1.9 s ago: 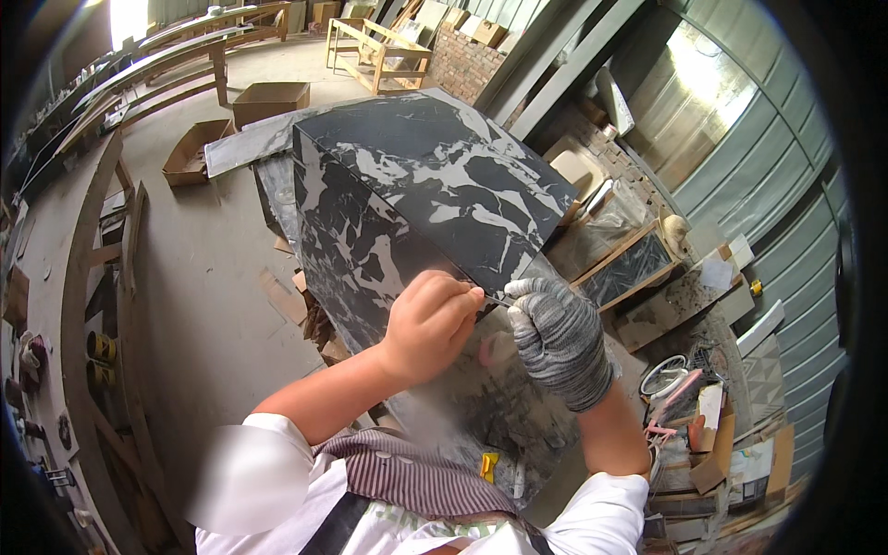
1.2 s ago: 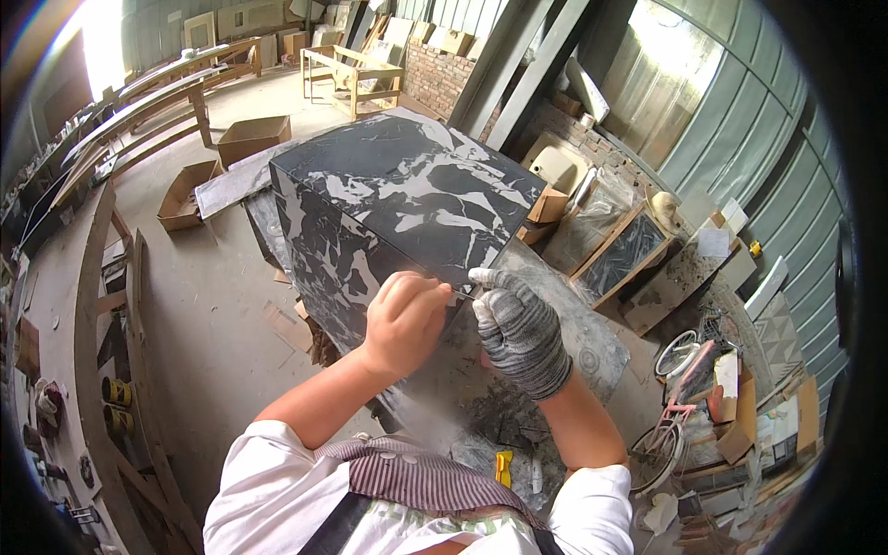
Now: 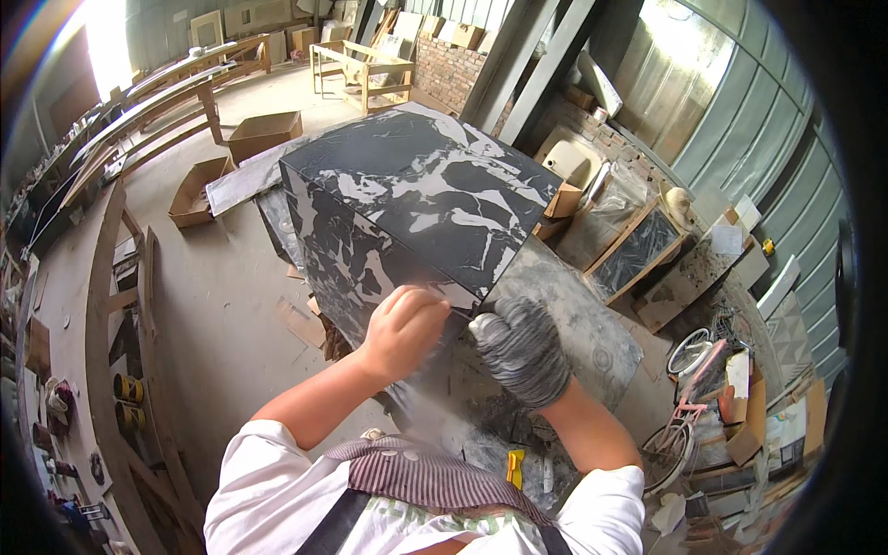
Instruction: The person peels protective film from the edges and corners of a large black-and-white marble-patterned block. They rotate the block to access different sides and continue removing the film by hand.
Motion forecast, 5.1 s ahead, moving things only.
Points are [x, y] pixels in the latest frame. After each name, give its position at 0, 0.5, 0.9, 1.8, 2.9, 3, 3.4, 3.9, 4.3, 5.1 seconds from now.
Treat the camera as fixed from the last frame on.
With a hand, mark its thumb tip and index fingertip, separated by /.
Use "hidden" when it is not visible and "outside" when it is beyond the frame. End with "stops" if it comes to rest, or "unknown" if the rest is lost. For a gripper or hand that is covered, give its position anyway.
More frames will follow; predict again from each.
thin metal scraper blade: [462, 314] [468, 310] [478, 300] [474, 311] [465, 318] [461, 330] [458, 329] [439, 354] [435, 364] [431, 381]
left hand: [436, 319]/[445, 306] [450, 309]/[452, 305] [459, 304]/[460, 301] [451, 312]/[458, 300] [447, 322]/[449, 317] [445, 329]/[448, 324] [439, 335]/[442, 328] [427, 355]/[427, 353] [416, 371]/[421, 364] [418, 364]/[416, 365]
right hand: [483, 333]/[483, 324] [492, 331]/[487, 307] [505, 325]/[495, 293] [488, 324]/[492, 315] [479, 336]/[480, 330] [476, 340]/[479, 337] [472, 345]/[472, 339] [454, 364]/[452, 356] [447, 374]/[442, 364] [435, 376]/[435, 370]

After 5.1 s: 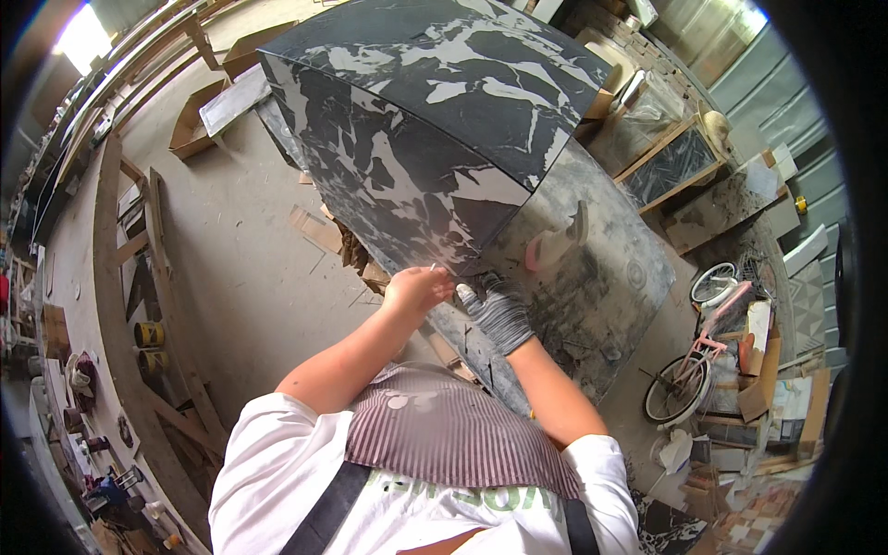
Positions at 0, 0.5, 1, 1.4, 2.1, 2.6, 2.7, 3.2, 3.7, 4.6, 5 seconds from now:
thin metal scraper blade: [457, 289] [455, 291] [462, 271] [452, 291] [440, 301] [440, 318] [440, 322] [440, 339] [452, 310] [595, 163] [585, 75]
left hand: [442, 268]/[440, 270] [438, 272]/[436, 273] [448, 262]/[447, 264] [443, 281]/[439, 279] [433, 290]/[431, 292] [420, 304]/[418, 306] [422, 303]/[420, 305] [359, 317]/[366, 322] [431, 324]/[440, 299] [573, 137]/[578, 132] [583, 66]/[569, 56]
right hand: [461, 283]/[461, 276] [462, 283]/[458, 297] [479, 278]/[473, 286] [461, 290]/[460, 294] [448, 300]/[447, 299] [439, 296]/[434, 296] [440, 295]/[435, 296] [451, 336]/[445, 343] [477, 321]/[467, 325] [575, 220]/[588, 200] [578, 93]/[581, 90]

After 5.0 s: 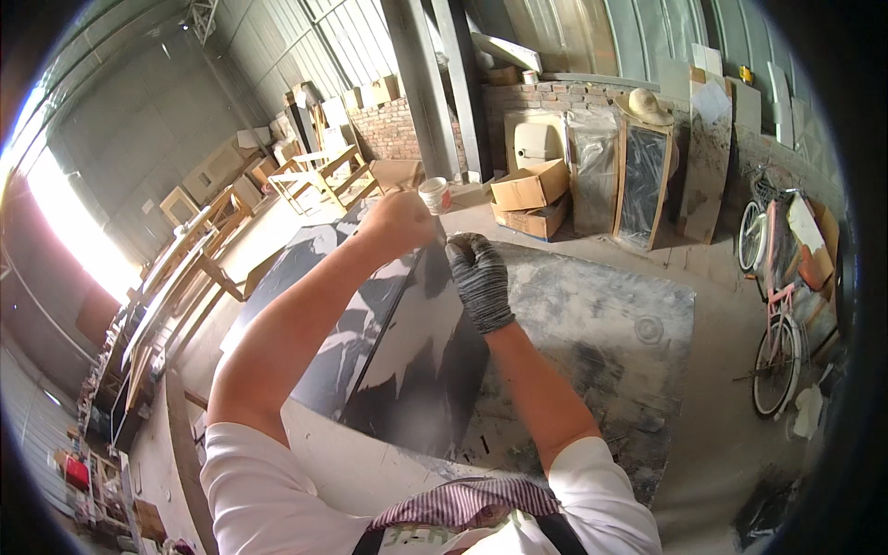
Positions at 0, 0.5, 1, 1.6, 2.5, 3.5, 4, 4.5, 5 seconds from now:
thin metal scraper blade: [440, 230] [433, 230] [432, 225] [428, 227] [428, 225] [411, 274] [394, 312] [374, 356] [358, 386]
thin dark strip of edge film: hidden hidden hidden hidden hidden [451, 242] [456, 260] [456, 289] [462, 340]
left hand: [427, 230]/[416, 228] [431, 216]/[421, 216] [432, 212]/[419, 215] [423, 219]/[411, 225] [423, 221]/[414, 224] [402, 270]/[389, 271] [385, 306]/[370, 306] [362, 352]/[352, 353] [340, 394]/[334, 397]
right hand: [448, 248]/[450, 243] [435, 240]/[436, 238] [431, 237]/[432, 233] [426, 240]/[428, 239] [427, 237]/[430, 242] [411, 284]/[414, 281] [399, 318]/[402, 314] [381, 362]/[384, 360] [366, 395]/[365, 390]

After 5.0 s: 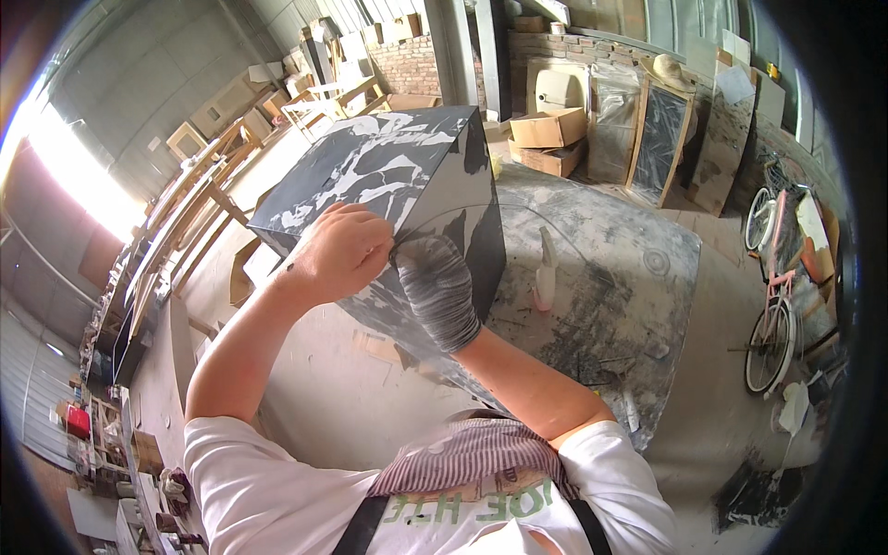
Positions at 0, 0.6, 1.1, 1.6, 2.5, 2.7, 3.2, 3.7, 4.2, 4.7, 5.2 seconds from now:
thin metal scraper blade: [394, 246] [388, 256] [390, 269] [411, 300] [441, 330] [444, 327] [445, 324] [456, 330] [463, 341] [463, 348] [468, 355]
thin dark strip of edge film: [499, 205] [458, 191] [474, 244] [489, 302] [507, 380] [526, 347] [524, 341] [526, 351] [528, 360] [529, 367] [496, 377]
left hand: [377, 249]/[371, 252] [373, 265]/[369, 266] [376, 275]/[369, 279] [400, 308]/[394, 308] [436, 336]/[431, 337] [433, 336]/[428, 335] [427, 331]/[436, 334] [445, 340]/[449, 342] [456, 351]/[457, 352] [451, 357]/[456, 359] [461, 363]/[463, 367]
right hand: [399, 259]/[399, 254] [398, 259]/[401, 250] [397, 263]/[400, 252] [417, 286]/[409, 280] [448, 313]/[448, 308] [447, 303]/[449, 318] [447, 320]/[445, 314] [453, 314]/[454, 325] [463, 338]/[460, 344] [462, 339]/[460, 346] [467, 346]/[466, 352]

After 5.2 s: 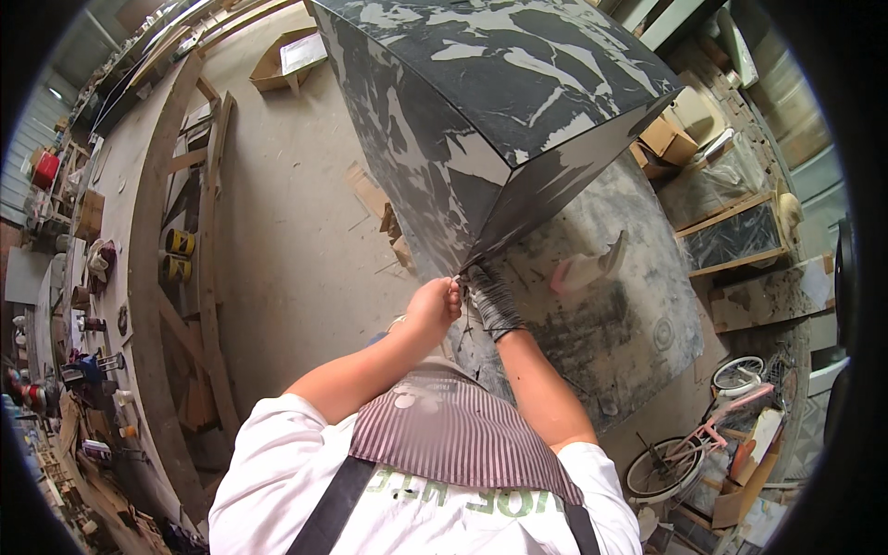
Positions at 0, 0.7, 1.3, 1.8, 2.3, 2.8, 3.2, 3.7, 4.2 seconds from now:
thin metal scraper blade: [461, 276] [456, 294] [464, 307] [528, 286] [624, 252] [704, 163] [717, 121] hidden hidden
left hand: [450, 281]/[450, 287] [450, 294]/[453, 296] [461, 311]/[458, 315] [444, 311]/[434, 332] [359, 197]/[347, 212] [294, 173]/[291, 180] [266, 174]/[253, 173] [473, 131]/[411, 67] [482, 149]/[417, 74]
right hand: [465, 265]/[459, 269] [462, 285]/[462, 292] [470, 308]/[476, 309] [457, 344]/[458, 343] [607, 271]/[596, 258] [702, 167]/[688, 152] [704, 127]/[695, 123] [717, 141]/[699, 131] [725, 202]/[709, 186]

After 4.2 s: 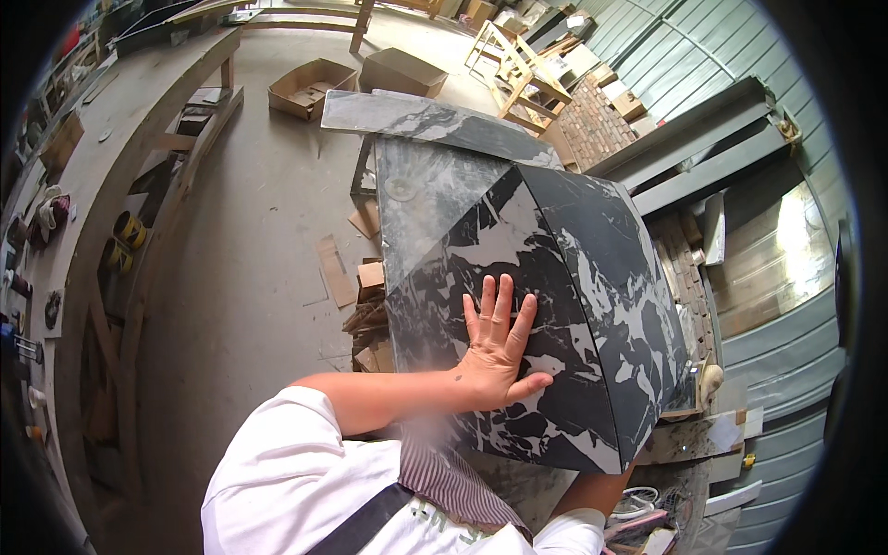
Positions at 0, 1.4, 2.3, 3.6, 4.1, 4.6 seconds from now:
black-and-white marble block: [541, 312] [566, 281] [519, 251] [523, 305] [560, 315] [558, 303]
left hand: [548, 381]/[531, 295] [521, 287]/[525, 210] [440, 108]/[469, 115] [394, 308]/[413, 258] [462, 346]/[473, 252] [535, 353]/[581, 296]
right hand: [668, 403]/[659, 387] [661, 365]/[648, 351] [544, 434]/[542, 408] [586, 429]/[579, 420] [578, 455]/[566, 441] [543, 486]/[538, 470]

